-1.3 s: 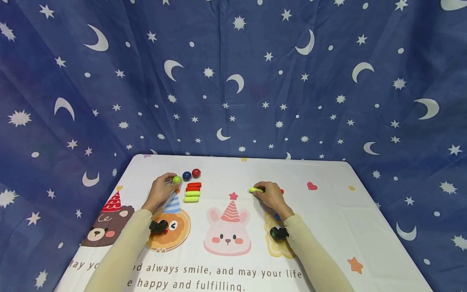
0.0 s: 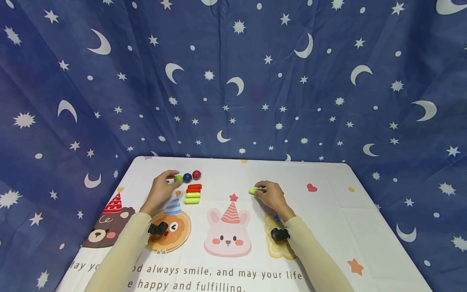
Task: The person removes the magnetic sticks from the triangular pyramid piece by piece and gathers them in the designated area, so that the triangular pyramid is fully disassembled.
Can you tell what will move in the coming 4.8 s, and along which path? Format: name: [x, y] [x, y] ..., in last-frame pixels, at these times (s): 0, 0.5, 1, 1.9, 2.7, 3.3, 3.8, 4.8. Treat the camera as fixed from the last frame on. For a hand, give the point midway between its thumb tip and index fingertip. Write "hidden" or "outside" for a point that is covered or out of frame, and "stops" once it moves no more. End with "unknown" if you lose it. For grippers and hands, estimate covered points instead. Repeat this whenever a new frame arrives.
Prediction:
yellow magnetic stick: [255, 191] [255, 193] [255, 193] [255, 193] [256, 192] [256, 193] [256, 193] [244, 194]
left hand: [179, 177] [194, 178] [214, 181] [248, 185] [256, 189] [256, 193] [257, 194] [245, 194]
right hand: [254, 189] [260, 186] [266, 188] stops

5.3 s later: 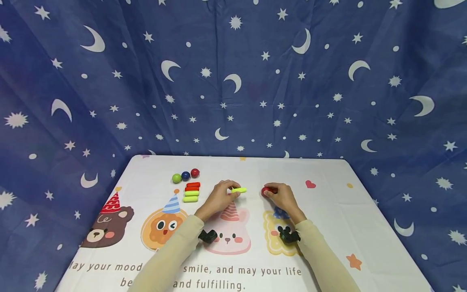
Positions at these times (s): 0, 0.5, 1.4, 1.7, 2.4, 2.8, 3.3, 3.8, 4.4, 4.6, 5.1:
yellow magnetic stick: [239, 191] [230, 192] [204, 197] [199, 198] [189, 202] stops
left hand: [239, 191] [231, 193] [205, 198] [199, 199] [190, 203] [190, 203] [190, 204] [189, 202] [188, 200] [189, 197] [202, 192]

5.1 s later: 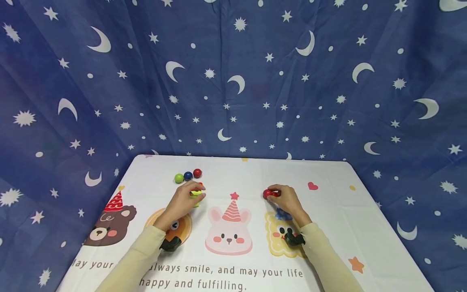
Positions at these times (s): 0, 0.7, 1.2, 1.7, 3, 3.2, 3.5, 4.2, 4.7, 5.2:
red magnetic ball: [266, 194] [266, 194] [267, 194] [267, 194] [267, 193] [267, 193] [266, 193] [259, 193] [253, 195] [245, 194]
left hand: [205, 192] [225, 186] [241, 186] [255, 189] [269, 193] [269, 193] [269, 194] [261, 193] [255, 195] [247, 194]

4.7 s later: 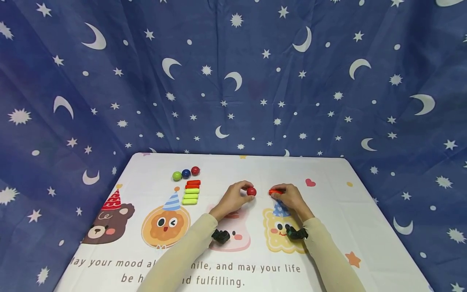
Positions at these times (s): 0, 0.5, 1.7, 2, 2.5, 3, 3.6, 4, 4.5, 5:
red magnetic ball: [251, 191] [243, 191] [211, 195] [203, 197] [185, 192] [172, 186] [167, 181] stops
left hand: [253, 192] [245, 191] [212, 195] [204, 197] [186, 192] [173, 185] [167, 180] [168, 180] [166, 179] [162, 179]

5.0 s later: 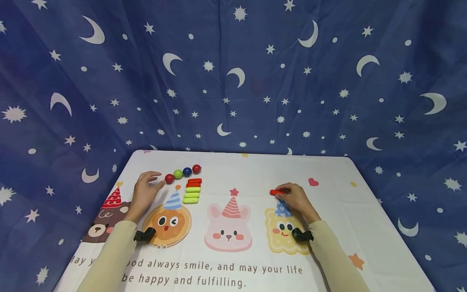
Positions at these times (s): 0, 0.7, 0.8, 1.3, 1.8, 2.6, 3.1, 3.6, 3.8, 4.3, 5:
red magnetic stick: [277, 192] [269, 192] [266, 193] [261, 194] [257, 194] [251, 194] [251, 193] [252, 193] [252, 193] [245, 191] [232, 193]
left hand: [163, 178] [175, 177] [179, 176] [197, 177] [213, 181] [236, 190] [246, 191] [248, 192] [248, 193] [241, 192] [229, 195]
right hand: [276, 192] [267, 193] [265, 193] [259, 193] [256, 193] [251, 193] [254, 194] stops

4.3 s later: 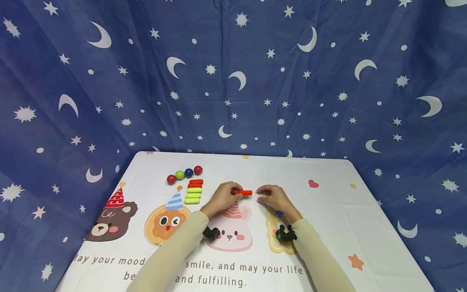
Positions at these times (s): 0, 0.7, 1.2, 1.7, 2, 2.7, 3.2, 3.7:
red magnetic stick: [245, 192] [232, 194] [225, 194] [216, 197] [211, 199] [202, 203] [193, 206] [191, 207]
left hand: [242, 193] [229, 196] [222, 195] [214, 197] [207, 199] [197, 204] [190, 207] [187, 207]

